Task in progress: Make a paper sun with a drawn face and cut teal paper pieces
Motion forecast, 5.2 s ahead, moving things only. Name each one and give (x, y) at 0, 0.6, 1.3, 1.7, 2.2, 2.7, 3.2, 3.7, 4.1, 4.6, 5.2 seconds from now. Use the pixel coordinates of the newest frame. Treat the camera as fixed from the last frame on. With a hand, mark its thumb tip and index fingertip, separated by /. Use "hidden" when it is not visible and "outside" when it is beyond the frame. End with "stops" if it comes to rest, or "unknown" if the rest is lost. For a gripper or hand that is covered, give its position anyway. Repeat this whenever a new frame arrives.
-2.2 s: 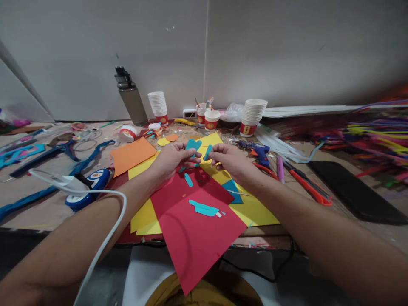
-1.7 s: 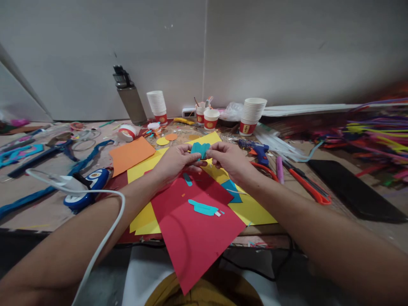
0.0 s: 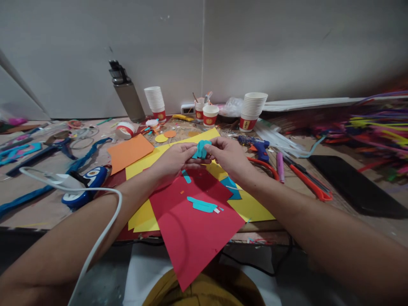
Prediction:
small stack of teal paper pieces: (202, 150) (179, 130) (182, 134) (186, 137) (191, 143) (191, 143) (197, 145) (181, 133) (189, 141) (195, 152) (197, 153)
short teal paper strip: (187, 177) (187, 177) (186, 175) (186, 177) (193, 159) (199, 146) hidden hidden hidden hidden hidden
small teal paper strip: hidden (186, 163) (186, 163) (186, 163) hidden hidden hidden (189, 161) (197, 153) (198, 154) hidden
left hand: (201, 148)/(208, 151) (182, 135)/(186, 136) (184, 140)/(188, 141) (187, 143)/(191, 145) (192, 149)/(195, 153) (197, 146)/(198, 149) (199, 148)/(199, 151) (183, 137)/(186, 138) (188, 145)/(192, 148) (191, 155)/(193, 161) (191, 157)/(195, 163)
right hand: (204, 146)/(206, 149) (193, 161)/(194, 160) (194, 175)/(195, 176) (195, 175)/(196, 176) (200, 161)/(199, 162) (203, 148)/(204, 147) (204, 143)/(204, 149) (197, 162)/(196, 161) (203, 156)/(199, 157) (206, 154)/(200, 143) (204, 155)/(196, 138)

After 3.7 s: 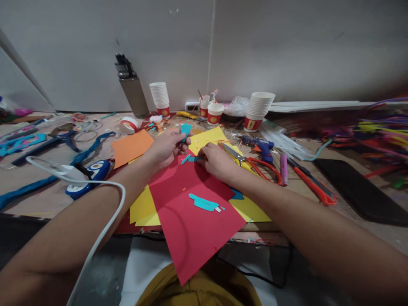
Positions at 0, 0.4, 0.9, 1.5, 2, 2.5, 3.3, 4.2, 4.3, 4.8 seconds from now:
small stack of teal paper pieces: (186, 130) (193, 139) (199, 150) (201, 151) (195, 140) (188, 129) (198, 147) (204, 152) (203, 151) (200, 145)
small teal paper strip: (193, 159) (201, 152) (202, 152) hidden hidden hidden hidden hidden hidden hidden
narrow teal paper strip: (185, 160) (185, 160) (185, 160) (185, 160) (185, 160) (193, 154) (205, 145) (198, 154) (197, 155) (193, 161)
left hand: (188, 135)/(191, 135) (192, 143)/(196, 146) (195, 153)/(197, 159) (194, 155)/(198, 161) unknown
right hand: (200, 161)/(199, 159) (206, 154)/(203, 155) (210, 153)/(204, 141) (208, 153)/(201, 136) (194, 158)/(188, 156) unknown

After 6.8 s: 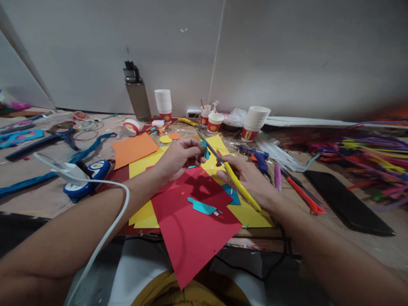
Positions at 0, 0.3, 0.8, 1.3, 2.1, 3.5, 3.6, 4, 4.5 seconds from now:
right hand: (215, 174)/(217, 171) (215, 174)/(218, 171) (215, 175)/(215, 169) (216, 175)/(216, 170) (217, 177)/(219, 173) (219, 174)/(220, 173) (219, 174)/(221, 175) (218, 176)/(223, 177) (218, 176)/(224, 178)

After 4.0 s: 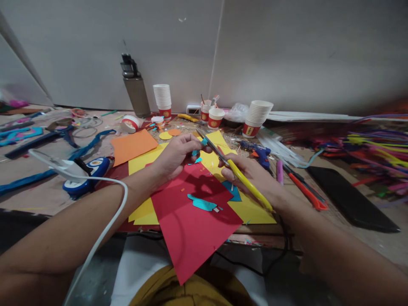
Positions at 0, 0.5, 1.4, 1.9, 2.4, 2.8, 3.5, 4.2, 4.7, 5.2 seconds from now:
right hand: (218, 172)/(223, 173) (218, 172)/(224, 174) (219, 174)/(224, 175) (219, 174)/(226, 176) (219, 176)/(225, 176) (218, 176)/(224, 176) (221, 172)/(225, 174) (222, 173)/(225, 176) (222, 173)/(225, 176) (221, 174)/(231, 179)

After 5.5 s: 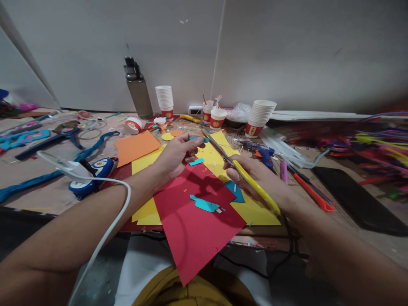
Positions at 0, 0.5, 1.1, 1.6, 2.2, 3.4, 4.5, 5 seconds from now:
small stack of teal paper pieces: (205, 140) (204, 141) (206, 141) (206, 141) (202, 139) (202, 161) stops
left hand: (205, 139)/(201, 141) (204, 143)/(199, 144) (205, 143)/(202, 145) (205, 143)/(202, 147) (202, 140)/(199, 145) (202, 165)/(196, 163) (199, 164)/(196, 162) (199, 166)/(196, 163)
right hand: (225, 171)/(227, 174) (224, 172)/(228, 175) (223, 173)/(229, 177) (223, 174)/(231, 178) (229, 162)/(235, 165) (246, 168)/(248, 162) (204, 200)/(209, 198) (204, 209)/(209, 204)

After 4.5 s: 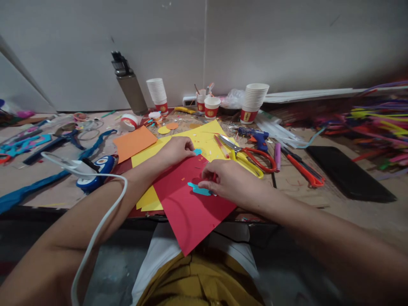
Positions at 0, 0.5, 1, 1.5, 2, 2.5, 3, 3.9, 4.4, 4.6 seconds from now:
small stack of teal paper pieces: (197, 152) (198, 153) (199, 153) (200, 151) (197, 142) (199, 145) (200, 147) (201, 140) (206, 143) (205, 143)
long teal paper cutout: (200, 190) (196, 189) (196, 190) (199, 193) (200, 196) (200, 197) (197, 200) (208, 140) stops
left hand: (195, 154)/(192, 152) (195, 155)/(193, 153) (197, 153)/(197, 152) (197, 153)/(196, 152) (196, 146)/(194, 144) (197, 148)/(196, 146) (198, 149)/(197, 148) (203, 144)/(198, 144) (208, 146)/(207, 145) (208, 145)/(205, 146)
right hand: (200, 185)/(206, 183) (201, 194)/(206, 189) (201, 193)/(204, 191) (203, 192)/(203, 191) (209, 195)/(209, 195) (208, 199)/(206, 195) (208, 200)/(209, 200) (207, 146)/(213, 144) (207, 148)/(213, 148) (209, 146)/(215, 148)

